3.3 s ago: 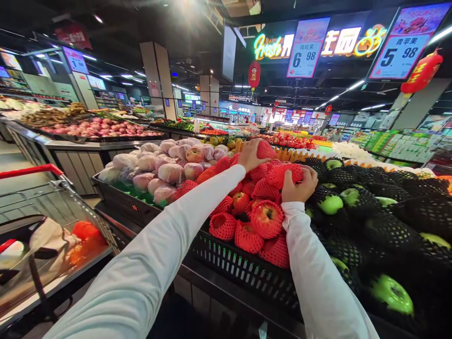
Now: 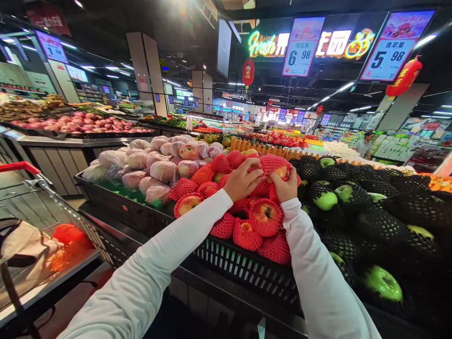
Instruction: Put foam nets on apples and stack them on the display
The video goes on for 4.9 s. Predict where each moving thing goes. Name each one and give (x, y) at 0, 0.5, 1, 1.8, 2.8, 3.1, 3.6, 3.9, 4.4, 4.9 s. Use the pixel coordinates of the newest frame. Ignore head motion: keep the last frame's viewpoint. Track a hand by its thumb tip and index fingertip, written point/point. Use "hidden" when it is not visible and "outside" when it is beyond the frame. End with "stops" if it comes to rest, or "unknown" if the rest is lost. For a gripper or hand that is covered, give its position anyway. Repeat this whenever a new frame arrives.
red-yellow apple: (278, 172) (264, 173) (253, 164) (230, 184) (227, 173) (233, 176) (247, 184) stops
red foam net: (272, 164) (265, 163) (261, 159) (228, 177) (230, 176) (235, 179) (247, 188) stops
yellow-green apple: hidden hidden hidden hidden hidden hidden hidden hidden (251, 144) (253, 156)
red foam net: hidden hidden hidden hidden hidden hidden hidden hidden (280, 169) (266, 176)
bunch of red foam nets: (294, 181) (293, 177) (291, 185) (277, 184) (280, 184) (280, 183) (282, 180) (285, 178) (288, 171) (280, 180)
left hand: (265, 178)/(263, 179) (266, 187)/(258, 165) (260, 172)/(251, 150) (243, 217)/(249, 199) (236, 163)/(228, 167) unknown
right hand: (271, 171)/(281, 167) (274, 168)/(270, 165) (265, 169)/(266, 178) (275, 166)/(272, 167) (274, 165)/(273, 169) (273, 165)/(272, 169) (279, 167)/(279, 163) (284, 173)/(293, 159) (284, 164)/(287, 160) (267, 169)/(274, 172)

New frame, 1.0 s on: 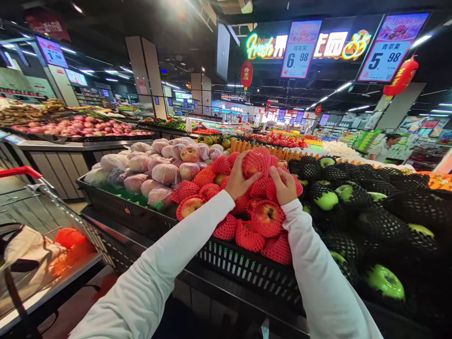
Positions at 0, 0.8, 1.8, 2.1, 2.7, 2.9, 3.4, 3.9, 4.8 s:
red-yellow apple: (254, 165) (231, 185) (228, 174) (234, 178) (248, 185) (248, 185) (248, 185) (248, 185) hidden
red foam net: (261, 160) (230, 178) (231, 177) (236, 181) (248, 189) (248, 189) (248, 189) (248, 189) hidden
yellow-green apple: hidden hidden hidden hidden hidden hidden (252, 146) (253, 157) (261, 157)
red foam net: hidden hidden hidden hidden hidden hidden (281, 170) (267, 177) (267, 182)
bunch of red foam nets: (292, 186) (278, 184) (281, 184) (281, 184) (283, 181) (286, 178) (289, 172) (281, 181) (280, 190)
left hand: (261, 173)/(252, 152) (245, 218)/(250, 200) (237, 165)/(229, 168) unknown
right hand: (266, 170)/(267, 179) (276, 167)/(273, 168) (275, 166)/(274, 170) (274, 166)/(273, 170) (280, 168)/(280, 164) (285, 174)/(293, 160) (285, 165)/(288, 160) (268, 170)/(275, 173) (280, 167)/(278, 162)

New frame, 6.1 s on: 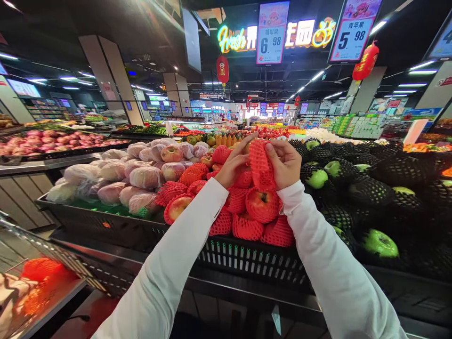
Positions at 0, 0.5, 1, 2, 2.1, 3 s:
yellow-green apple: (249, 150) (254, 156) (253, 151) (265, 152) (266, 152) (253, 152)
red foam net: (260, 165) (267, 163) (261, 159) (255, 165) (260, 164) (264, 156)
left hand: (256, 157)/(262, 136) (253, 158)/(260, 143) (251, 148)/(254, 143) (248, 151)/(245, 150) (251, 156)/(252, 146) (259, 166)/(250, 127)
right hand: (267, 147)/(266, 145) (275, 143)/(276, 142) (257, 154)/(255, 145) unknown

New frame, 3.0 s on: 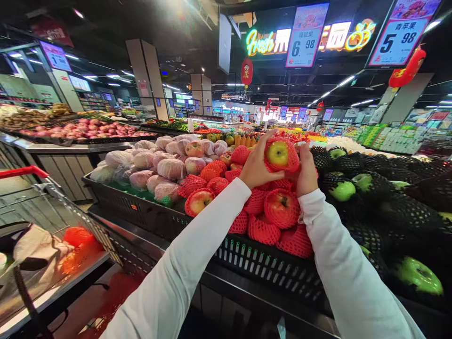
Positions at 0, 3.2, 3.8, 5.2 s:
yellow-green apple: (278, 154) (257, 149) (257, 149) hidden
red foam net: (290, 160) (257, 154) (257, 154) hidden
red apple: hidden hidden (238, 139) (272, 151)

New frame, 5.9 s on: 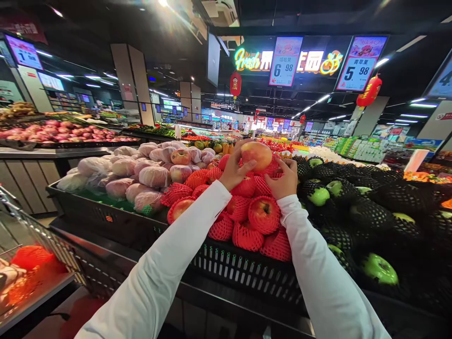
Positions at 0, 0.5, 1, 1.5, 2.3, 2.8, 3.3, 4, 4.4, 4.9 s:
red apple: (256, 155) (257, 162) (256, 164) (263, 165) (278, 162) (273, 167) (257, 160) (271, 171) (273, 169) (275, 167)
red foam net: (271, 167) (275, 165) (267, 159) (271, 159) (286, 160) (267, 176) (253, 169) (276, 167) (279, 166) (283, 164)
left hand: (256, 162)/(257, 148) (262, 165)/(257, 159) (263, 175)/(255, 153) (264, 177)/(262, 153) (255, 159)/(257, 148) (259, 182)/(272, 152) (264, 176)/(257, 147) (256, 176)/(256, 176) (258, 181)/(258, 174) (264, 179)/(266, 153)
right hand: (268, 174)/(272, 158) (267, 176)/(268, 156) (267, 176)/(263, 158) (257, 171)/(274, 155) (275, 160)/(286, 160) (290, 158)/(279, 161) (281, 157)/(265, 161) (277, 161)/(278, 163) (273, 161)/(278, 165) (278, 160)/(285, 161)

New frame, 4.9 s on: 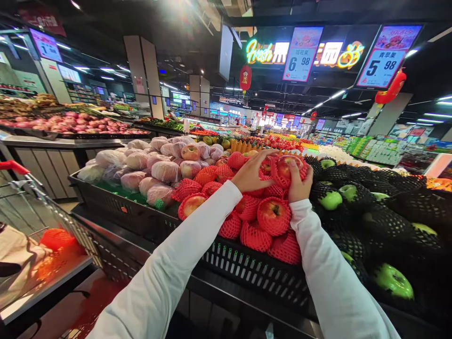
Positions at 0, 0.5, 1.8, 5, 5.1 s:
red apple: (287, 169) (241, 141) (247, 158) hidden hidden
red foam net: (297, 166) (251, 142) (250, 157) hidden hidden
bunch of red foam nets: hidden (285, 176) (281, 174) hidden (276, 178)
bunch of pink-red foam nets: hidden hidden hidden (65, 318) (97, 285)
left hand: (275, 180)/(279, 154) (255, 150)/(234, 133) (246, 147)/(251, 157) (64, 312)/(89, 280) (93, 276)/(115, 248)
right hand: (291, 162)/(298, 163) (305, 161)/(296, 157) (302, 159)/(296, 159) unknown

